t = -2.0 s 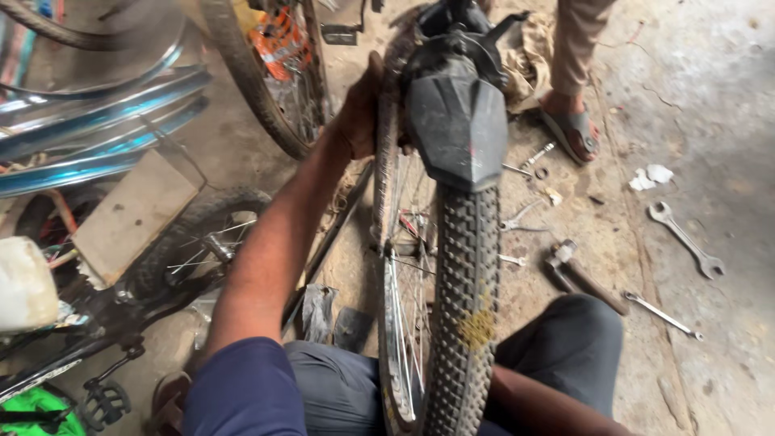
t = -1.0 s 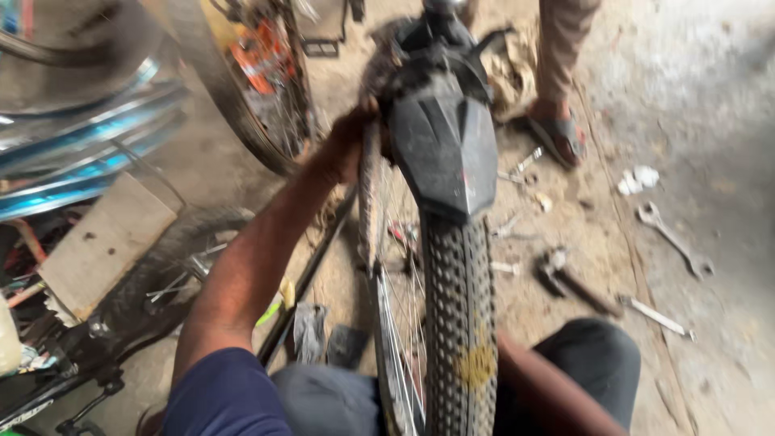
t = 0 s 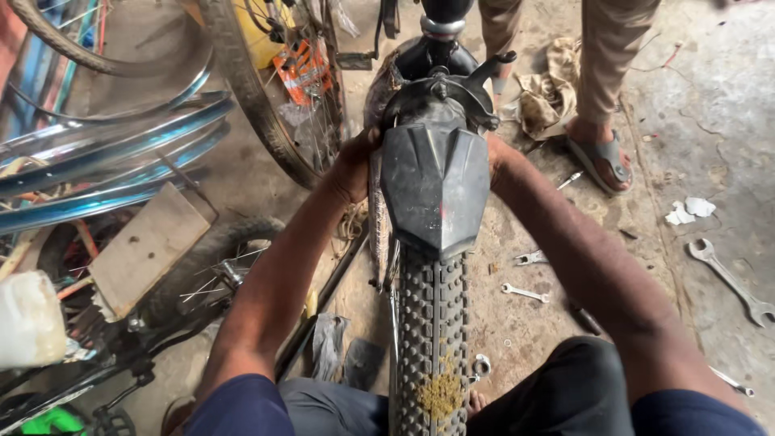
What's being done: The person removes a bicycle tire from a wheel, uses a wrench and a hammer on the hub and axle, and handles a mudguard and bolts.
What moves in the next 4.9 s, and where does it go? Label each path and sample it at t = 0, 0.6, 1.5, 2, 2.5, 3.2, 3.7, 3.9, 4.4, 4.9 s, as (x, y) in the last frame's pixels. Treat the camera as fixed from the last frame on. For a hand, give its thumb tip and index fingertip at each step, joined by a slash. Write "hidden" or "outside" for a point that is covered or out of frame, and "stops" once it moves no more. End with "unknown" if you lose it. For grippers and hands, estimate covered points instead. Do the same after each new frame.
bicycle front wheel with knobby tire: (432, 321) (419, 339) (429, 335) (429, 328) (440, 309) (409, 331) (415, 330) (408, 323) (425, 341) (437, 353)
left hand: (374, 125)/(402, 123) (356, 120)/(391, 124) (361, 123)/(398, 123) (362, 124)/(394, 119) (365, 114)/(401, 112) (332, 117)/(366, 111) (354, 132)/(375, 127) (358, 122)/(379, 120) outside/(372, 429) outside/(413, 428)
right hand: (436, 145)/(424, 130) (434, 308)/(439, 289) (439, 176)/(437, 173) (423, 331)/(420, 328) (431, 327)/(429, 323) (418, 284)/(421, 279) (437, 312)/(435, 310) (439, 301)/(429, 299) (433, 274)/(419, 273) (451, 259)/(441, 263)

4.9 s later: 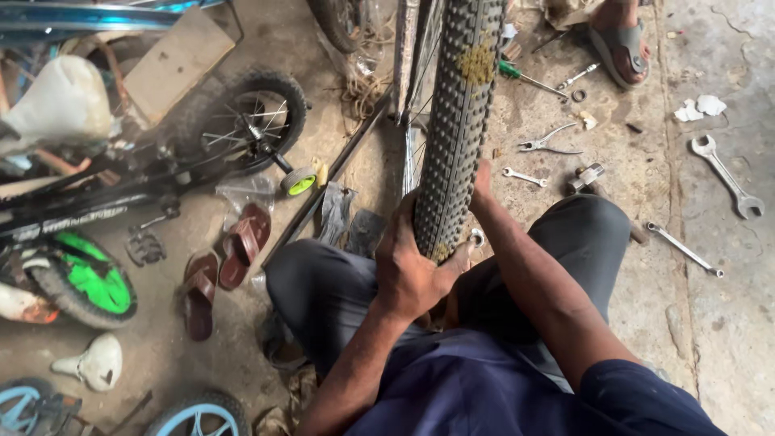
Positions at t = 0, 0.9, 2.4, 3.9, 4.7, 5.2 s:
bicycle front wheel with knobby tire: (451, 121) (433, 106) (409, 212) (474, 115) (472, 112) (470, 110)
left hand: (470, 242)/(422, 188) (458, 247)/(413, 192) (447, 71)/(420, 64) outside unknown
right hand: (462, 151)/(452, 156) (454, 149)/(445, 155) (451, 124)/(437, 149) (451, 130)/(431, 158) stops

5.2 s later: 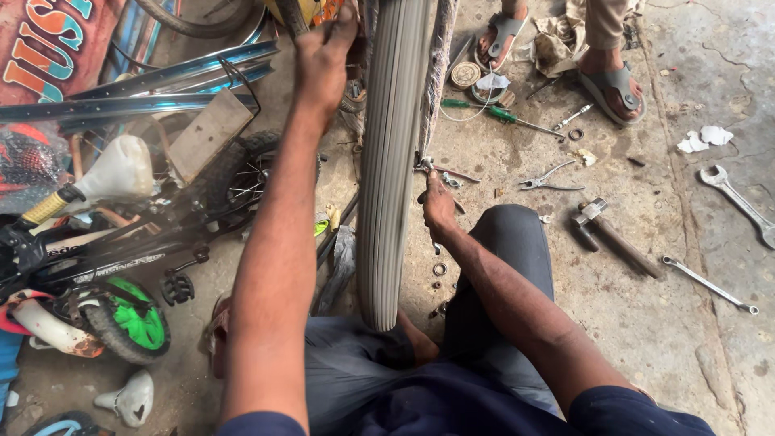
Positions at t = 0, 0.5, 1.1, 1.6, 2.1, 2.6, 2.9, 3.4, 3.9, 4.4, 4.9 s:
bicycle front wheel with knobby tire: (390, 160) (392, 165) (392, 165) (392, 165) (377, 168) (386, 168) (394, 165) (420, 180) (407, 188) (396, 170) (400, 179)
silver combination wrench: (431, 200) (431, 205) hidden hidden hidden hidden hidden hidden hidden (474, 91) (477, 36)
left hand: (346, 20)/(358, 53) (317, 218)/(366, 232) (324, 267)/(331, 269) (315, 264)/(322, 266) (391, 139)/(352, 106) (415, 131)/(366, 57) (433, 152)/(379, 71) outside outside outside outside
right hand: (436, 174)/(420, 201) (436, 174)/(419, 202) (453, 194)/(437, 202) (441, 200)/(432, 197) (423, 202)/(426, 201) (416, 195)/(419, 201) (417, 195)/(417, 199) (430, 203)/(425, 204) (433, 217)/(424, 216) (488, 49)/(467, 59) outside/(457, 2)

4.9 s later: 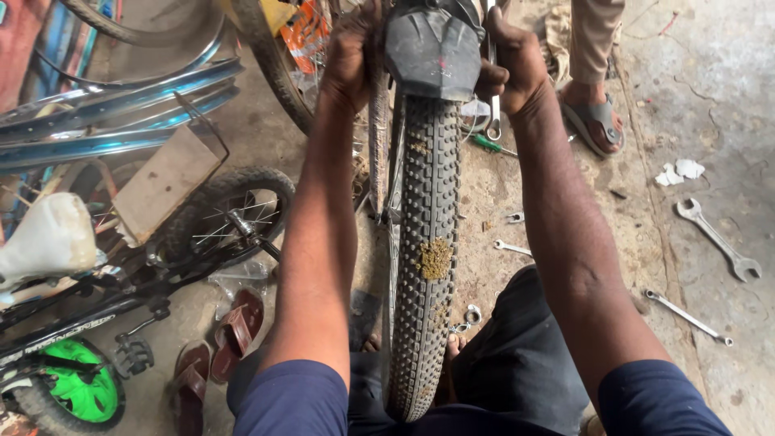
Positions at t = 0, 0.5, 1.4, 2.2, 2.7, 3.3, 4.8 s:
bicycle front wheel with knobby tire: (421, 236) (414, 230) (395, 240) (379, 223) (389, 222) (317, 212) (321, 185)
silver combination wrench: (493, 73) (484, 201) (439, 233) (422, 249) (425, 231) (430, 206) (441, 184)
left hand: (368, 6)/(390, 10) (333, 150)/(337, 162) (429, 346)/(370, 292) (398, 350)/(343, 295) (390, 351)/(336, 296) (258, 289)/(224, 259) (252, 289)/(221, 268)
right hand: (499, 9)/(474, 37) (488, 169)/(475, 176) (431, 231)/(430, 227) (422, 229)/(410, 242) (425, 236)/(411, 235) (418, 209)/(433, 208) (451, 180)/(476, 165)

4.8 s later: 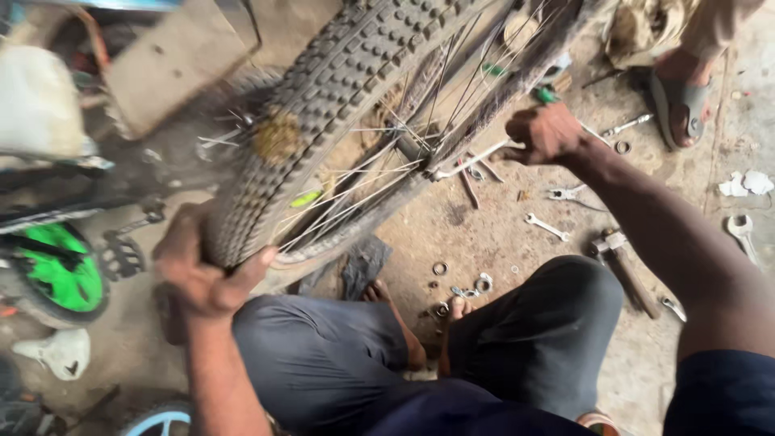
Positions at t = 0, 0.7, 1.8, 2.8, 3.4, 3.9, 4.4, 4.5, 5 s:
bicycle front wheel with knobby tire: (369, 136) (363, 160) (354, 145) (350, 146) (350, 160) (350, 149) (353, 157) (364, 165) (469, 264)
silver combination wrench: (487, 154) (488, 151) (487, 157) (481, 154) (491, 134) (477, 151) (493, 144) (482, 160) (365, 336)
left hand: (266, 252)/(229, 214) (261, 243)/(232, 205) (254, 274)/(225, 267) (250, 261)/(220, 224) (259, 237)/(234, 192) (253, 252)/(223, 217) (269, 246)/(250, 214) (281, 249)/(261, 223) (379, 398)/(391, 329)
right hand: (500, 153)/(533, 143) (500, 155)/(562, 134) (498, 152)/(532, 150) (493, 154)/(522, 131) (505, 138)/(540, 115) (494, 149)/(528, 128) (518, 139)/(542, 129) (537, 166)/(543, 122) (427, 353)/(434, 330)

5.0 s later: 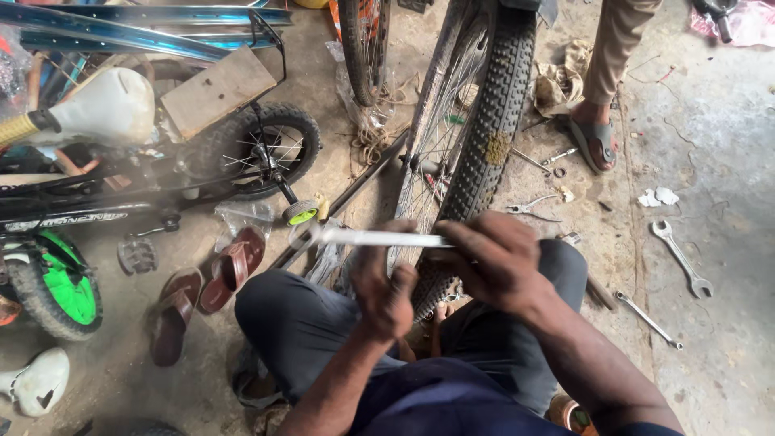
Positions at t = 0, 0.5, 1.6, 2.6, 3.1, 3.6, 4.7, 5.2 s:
bicycle front wheel with knobby tire: (460, 163) (444, 166) (459, 156) (456, 153) (454, 154) (466, 149) (456, 151) (458, 156)
silver combination wrench: (387, 239) (341, 191) (395, 182) (380, 184) (390, 182) (393, 193) (391, 191) (392, 186)
left hand: (407, 262)/(408, 228) (346, 193)/(344, 177) (393, 194)/(388, 178) (388, 195)/(378, 182) (386, 200)/(382, 194) (384, 204)/(382, 201) (383, 208)/(383, 203) (389, 194)/(383, 182)
right hand: (437, 250)/(441, 220) (423, 242)/(437, 222) (459, 252)/(489, 200) (450, 262)/(465, 211) (447, 244)/(462, 200) (457, 262)/(464, 219) (449, 259)/(462, 211) (454, 251)/(466, 208)

